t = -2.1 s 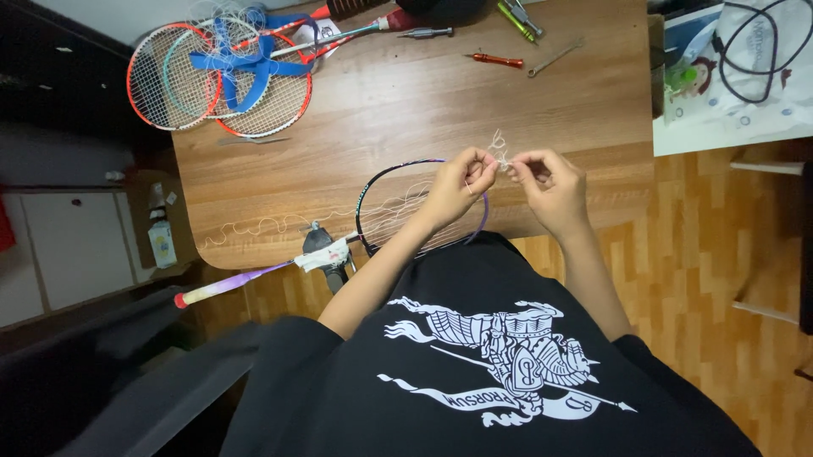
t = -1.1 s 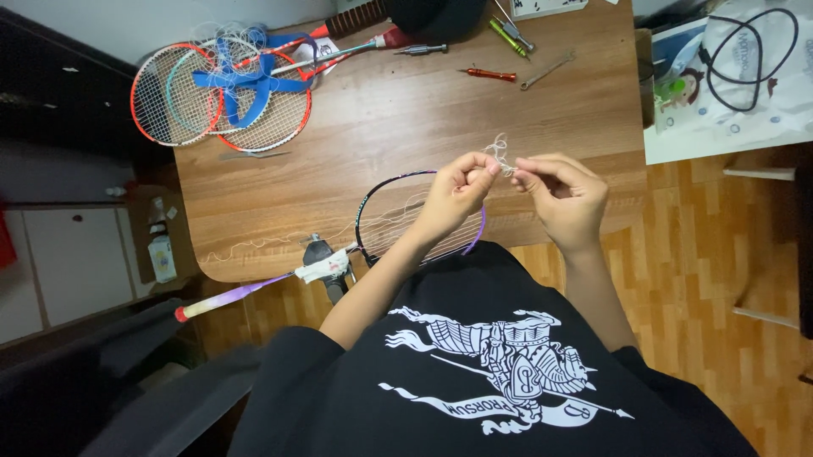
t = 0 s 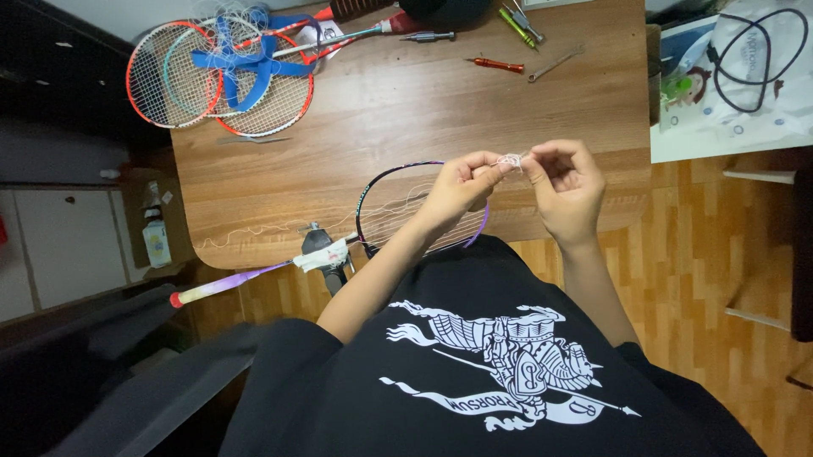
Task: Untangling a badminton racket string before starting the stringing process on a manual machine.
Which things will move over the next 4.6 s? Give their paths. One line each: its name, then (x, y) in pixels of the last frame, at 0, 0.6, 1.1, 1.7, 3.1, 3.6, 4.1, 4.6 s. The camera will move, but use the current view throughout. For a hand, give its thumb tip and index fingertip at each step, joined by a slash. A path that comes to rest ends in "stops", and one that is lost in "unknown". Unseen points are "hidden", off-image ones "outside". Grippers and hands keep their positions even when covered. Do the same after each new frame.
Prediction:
tangled white racket string: (511, 163) (508, 162) (515, 168) (516, 170) (520, 160) (522, 163) stops
right hand: (524, 163)/(537, 149) (517, 169)/(525, 159) (529, 166)/(525, 161) (536, 165)/(530, 161) (526, 174)/(531, 167) (532, 176)/(538, 160) (533, 178)/(540, 169) (539, 177)/(544, 173)

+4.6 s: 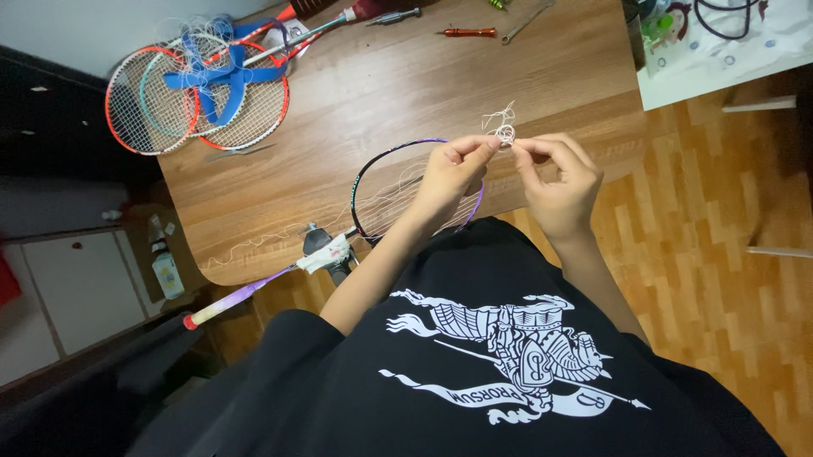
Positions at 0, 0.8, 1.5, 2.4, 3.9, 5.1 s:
tangled white racket string: (504, 135) (510, 137) (509, 138) (503, 140) (517, 115) (645, 30)
left hand: (491, 144)/(505, 146) (499, 149)/(505, 152) (498, 150)/(506, 151) (493, 149)/(501, 151) (488, 105)/(488, 106) (363, 24)/(367, 35)
right hand: (517, 147)/(521, 141) (517, 153)/(519, 149) (527, 152)/(522, 144) (509, 160)/(518, 154) (537, 125)/(543, 110) outside

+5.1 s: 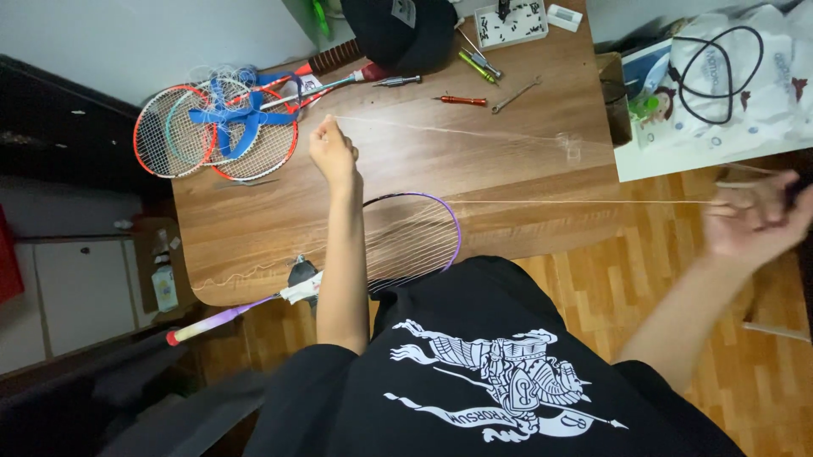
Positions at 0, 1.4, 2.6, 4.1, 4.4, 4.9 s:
tangled white racket string: (569, 149) (561, 196) (564, 230) (491, 216) (501, 227) (502, 230)
left hand: (329, 115)/(334, 122) (530, 195)/(559, 206) (544, 236)/(551, 234) (483, 235)/(485, 238) (498, 268)/(503, 248) (484, 254)/(477, 251)
right hand: (811, 191)/(795, 195) (650, 222)/(625, 260) (667, 232)/(648, 283) (586, 213)/(583, 217) (502, 249)/(497, 238) (525, 249)/(519, 248)

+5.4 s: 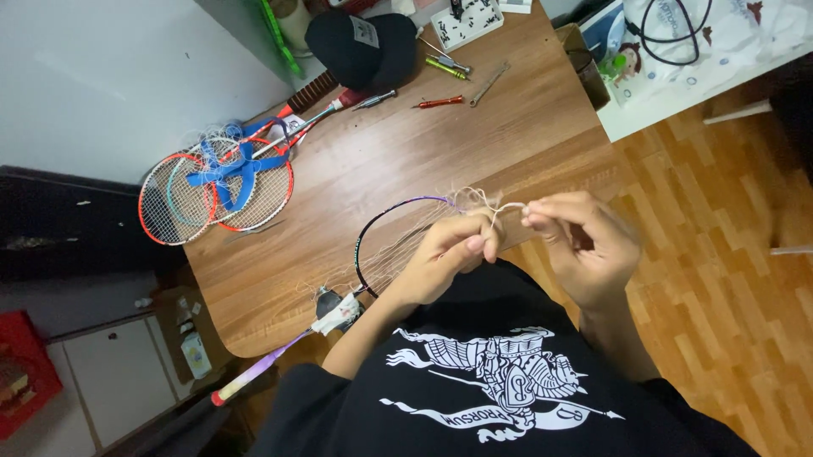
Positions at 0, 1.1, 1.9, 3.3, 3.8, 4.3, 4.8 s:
tangled white racket string: (494, 209) (485, 187) (495, 200) (499, 219) (498, 223) (502, 226) (506, 226)
left hand: (482, 244)/(485, 262) (489, 217)/(504, 196) (491, 217)/(500, 210) (491, 215)/(503, 222) (489, 216)/(501, 220) (488, 220)/(500, 228) (491, 223)/(500, 225)
right hand: (532, 214)/(537, 207) (498, 218)/(496, 217) (528, 209)/(511, 218) (510, 224)/(517, 217) (508, 227)/(512, 211) (515, 234)/(514, 216) (516, 231)/(518, 223)

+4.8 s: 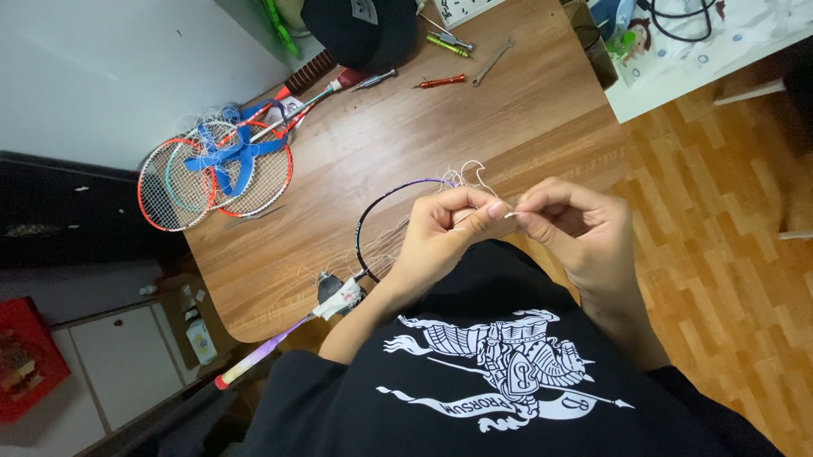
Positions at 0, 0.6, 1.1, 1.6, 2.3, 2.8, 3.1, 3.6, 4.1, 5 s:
tangled white racket string: (509, 213) (507, 210) (504, 203) (512, 198) (510, 200) (513, 209) (515, 220) (508, 215) (511, 210) (517, 232)
left hand: (494, 211)/(504, 212) (498, 207)/(509, 210) (501, 198)/(499, 214) (500, 201)/(507, 205) (501, 210)/(502, 208) (509, 222)/(504, 214) (518, 231)/(510, 220) (504, 218)/(498, 207) (502, 217)/(493, 205) (516, 234)/(513, 225)
right hand: (519, 218)/(522, 210) (518, 213)/(524, 206) (508, 209)/(515, 196) (511, 200)/(528, 188) (518, 207)/(519, 202) (524, 220)/(526, 217) (528, 225)/(527, 228) (522, 232)/(510, 218) (528, 212)/(528, 213) (552, 247)/(560, 233)

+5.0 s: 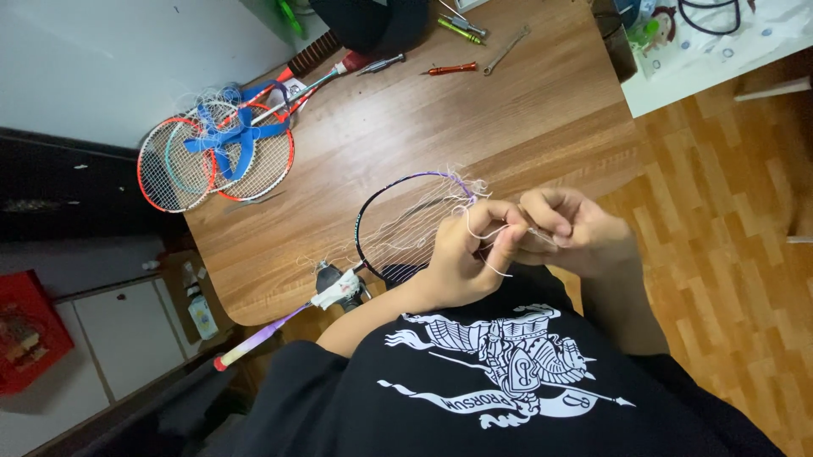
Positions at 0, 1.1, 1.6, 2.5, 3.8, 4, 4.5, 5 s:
tangled white racket string: (521, 230) (514, 193) (519, 194) (521, 178) (330, 265) (313, 267) (155, 345) (158, 386)
left hand: (520, 232)/(517, 223) (497, 194)/(503, 189) (501, 193)/(511, 194) (473, 196)/(482, 196) (314, 285)/(321, 287) (308, 284)/(317, 288) (65, 367)/(49, 365) (140, 373)/(144, 364)
right hand: (557, 247)/(565, 233) (537, 201)/(538, 199) (549, 206)/(525, 153) (658, 70)/(658, 85) (337, 235)/(345, 228) (313, 226)/(323, 225) (302, 222)/(305, 225) outside

